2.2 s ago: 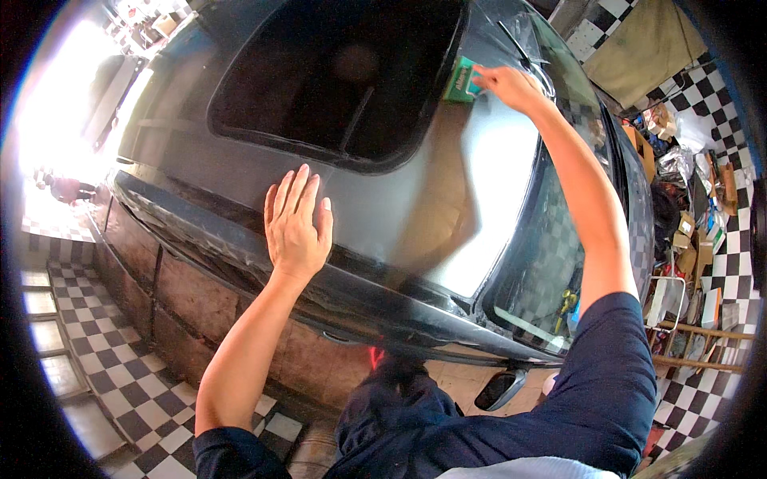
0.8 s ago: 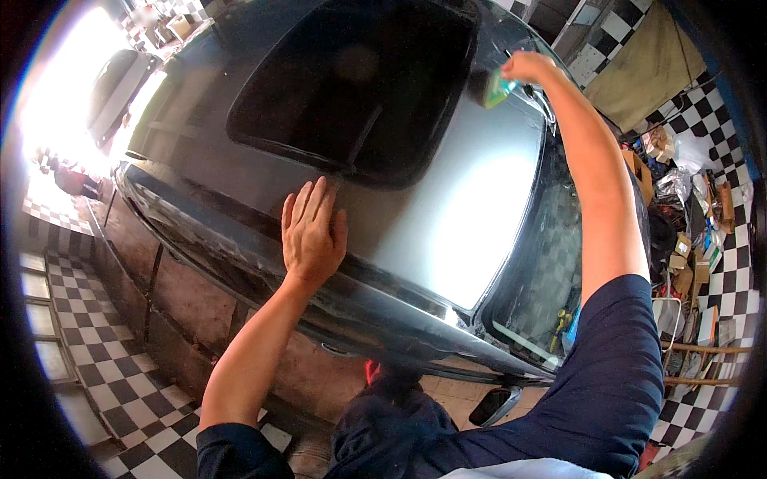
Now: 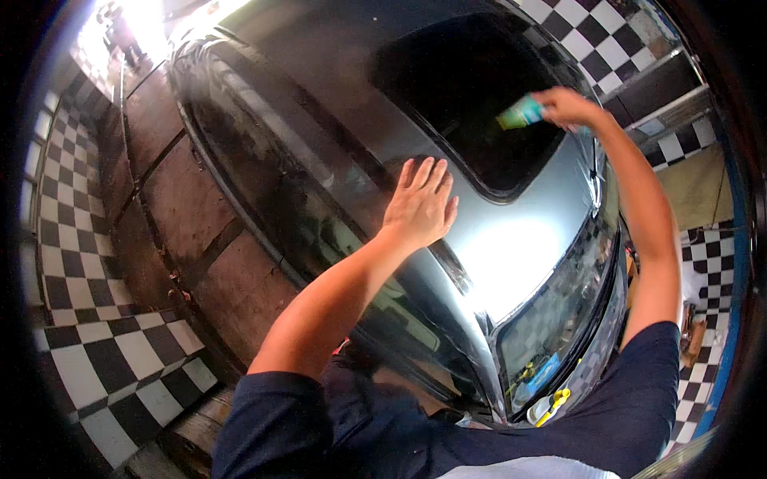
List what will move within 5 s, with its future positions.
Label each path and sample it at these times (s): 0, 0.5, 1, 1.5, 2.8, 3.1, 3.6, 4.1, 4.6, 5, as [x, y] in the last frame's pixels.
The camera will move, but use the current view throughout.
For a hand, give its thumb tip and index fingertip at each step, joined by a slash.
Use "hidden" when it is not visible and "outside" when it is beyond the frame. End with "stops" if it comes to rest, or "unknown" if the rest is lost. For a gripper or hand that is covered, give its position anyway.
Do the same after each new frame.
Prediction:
green squeegee with teal handle: [531, 110] [436, 90] [519, 68] [467, 35] [395, 57] [484, 147] [471, 88] [522, 170] [457, 79] [400, 98]
left hand: [455, 199]/[447, 173] [450, 196]/[438, 171] [457, 199]/[445, 173] [460, 205]/[448, 179] [450, 196]/[438, 178] [451, 196]/[439, 181] [452, 195]/[443, 180] [446, 193]/[437, 180] [439, 194]/[428, 179] [452, 195]/[442, 184]
right hand: [547, 115]/[531, 103] [450, 90]/[444, 85] [536, 74]/[524, 61] [461, 23]/[464, 27] [412, 54]/[402, 46] [508, 152]/[488, 142] [491, 85]/[477, 70] [539, 175]/[526, 168] [474, 77]/[461, 69] [428, 87]/[421, 84]

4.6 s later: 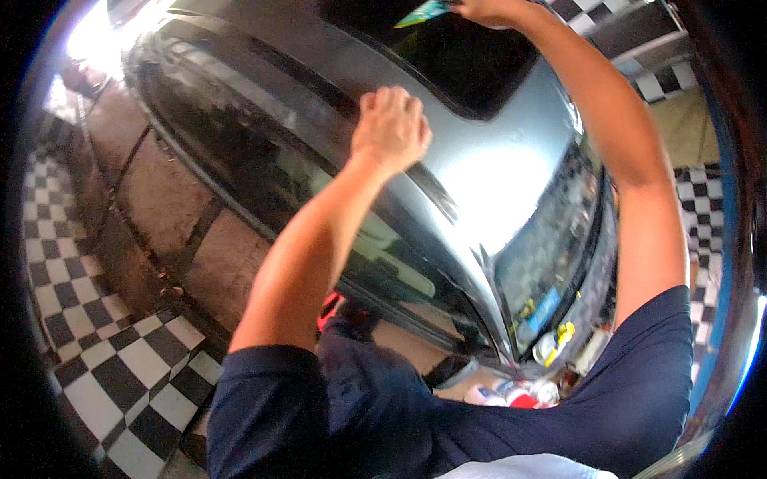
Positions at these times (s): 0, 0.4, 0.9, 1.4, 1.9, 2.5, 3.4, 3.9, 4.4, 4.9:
green squeegee with teal handle: [434, 10] [374, 31] [559, 187] [503, 130] [564, 172] [529, 190] [534, 201] [470, 24] outside [470, 57]
left hand: [424, 119]/[411, 107] [438, 121]/[426, 111] [429, 117]/[422, 110] [417, 113]/[412, 106] [428, 121]/[421, 111] [441, 122]/[430, 115] [362, 68]/[356, 48] [354, 73]/[352, 52] stops
right hand: [451, 6]/[437, 0] [403, 17]/[396, 17] [565, 196]/[558, 184] [510, 142]/[502, 125] [568, 187]/[570, 167] [537, 203]/[542, 180] [551, 181]/[554, 181] [489, 2]/[499, 5] outside [470, 51]/[472, 44]

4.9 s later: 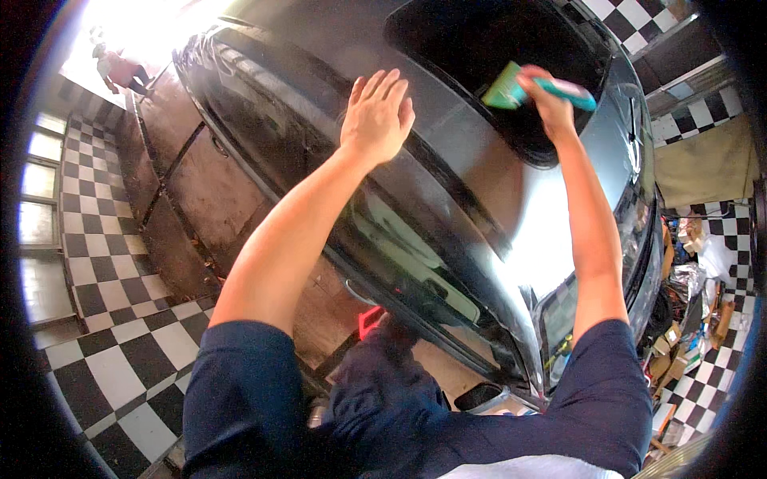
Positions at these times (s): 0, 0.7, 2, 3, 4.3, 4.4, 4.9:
green squeegee with teal handle: [523, 86] [514, 89] [551, 185] [596, 159] [643, 199] [639, 182] [636, 169]
left hand: [406, 100]/[402, 79] [340, 108]/[332, 94] [336, 68]/[332, 56] [476, 172]/[480, 153] [480, 175]/[486, 159] unknown
right hand: [523, 81]/[524, 72] [512, 77]/[513, 67] [548, 185]/[549, 164] [596, 153]/[597, 144] [641, 186]/[641, 186] [641, 173]/[641, 172] [637, 164]/[637, 164]

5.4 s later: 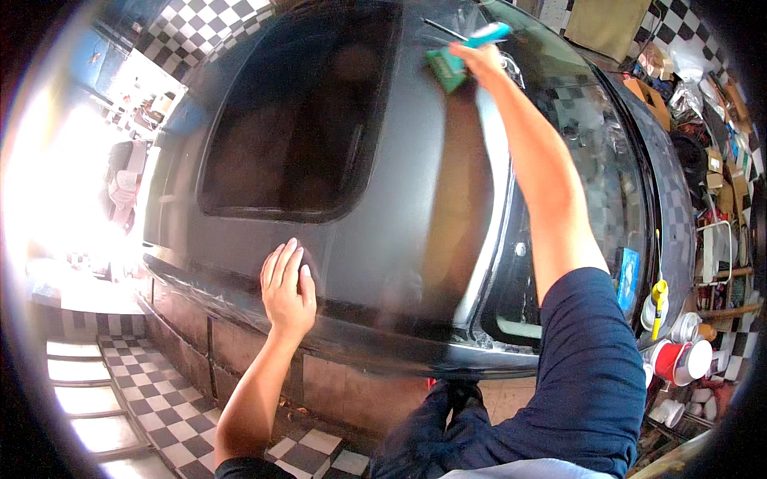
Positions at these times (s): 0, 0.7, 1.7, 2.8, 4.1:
green squeegee with teal handle: [461, 55] [523, 80] [441, 155] [398, 174] [415, 71]
right hand: [450, 50]/[458, 54] [517, 71]/[521, 76] [430, 156]/[426, 140] [382, 176]/[383, 156] [405, 63]/[406, 58]

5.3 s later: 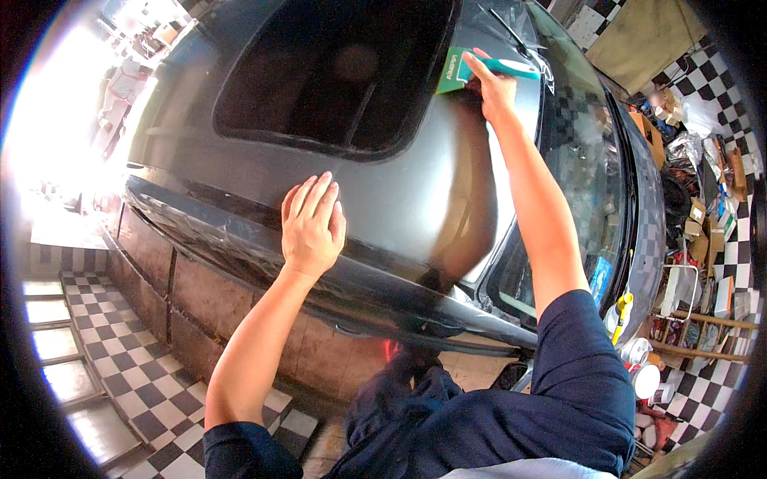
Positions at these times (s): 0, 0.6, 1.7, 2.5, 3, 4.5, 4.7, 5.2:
green squeegee with teal handle: [470, 67] [466, 73] [448, 111] [454, 96] [384, 106] [458, 92] [536, 114] [507, 57]
right hand: [469, 56]/[475, 51] [462, 65]/[470, 60] [439, 107]/[454, 91] [449, 89]/[460, 79] [377, 107]/[385, 94] [456, 92]/[455, 80] [535, 108]/[536, 100] [502, 49]/[504, 54]

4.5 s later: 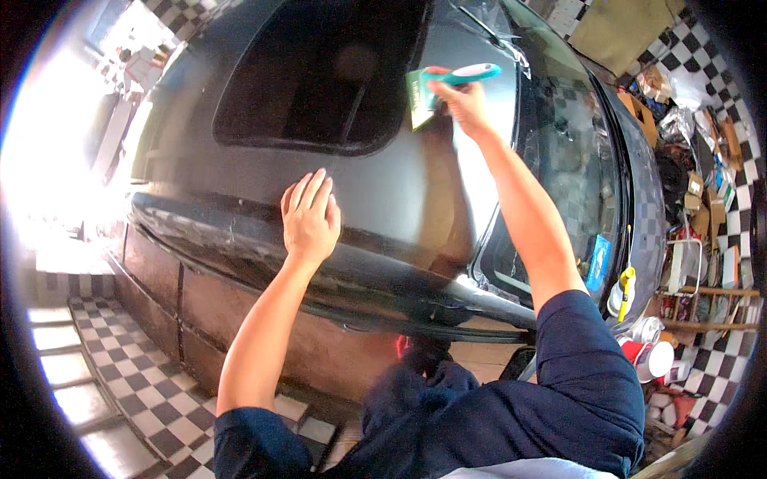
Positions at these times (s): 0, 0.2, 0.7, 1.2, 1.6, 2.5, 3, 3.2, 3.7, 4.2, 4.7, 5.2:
green squeegee with teal handle: [436, 86] [515, 98] [482, 49] [503, 48] [554, 67] [538, 83] [522, 85] [571, 103] [518, 56] [535, 54] [569, 89] [515, 133]
right hand: [433, 86]/[432, 75] [513, 93]/[514, 85] [477, 42]/[480, 46] [498, 44]/[497, 39] [547, 65]/[549, 57] [536, 77]/[540, 79] [521, 77]/[522, 76] [567, 96]/[570, 93] [516, 65]/[512, 51] [528, 58]/[531, 51] [561, 82]/[566, 92] [519, 125]/[521, 126]

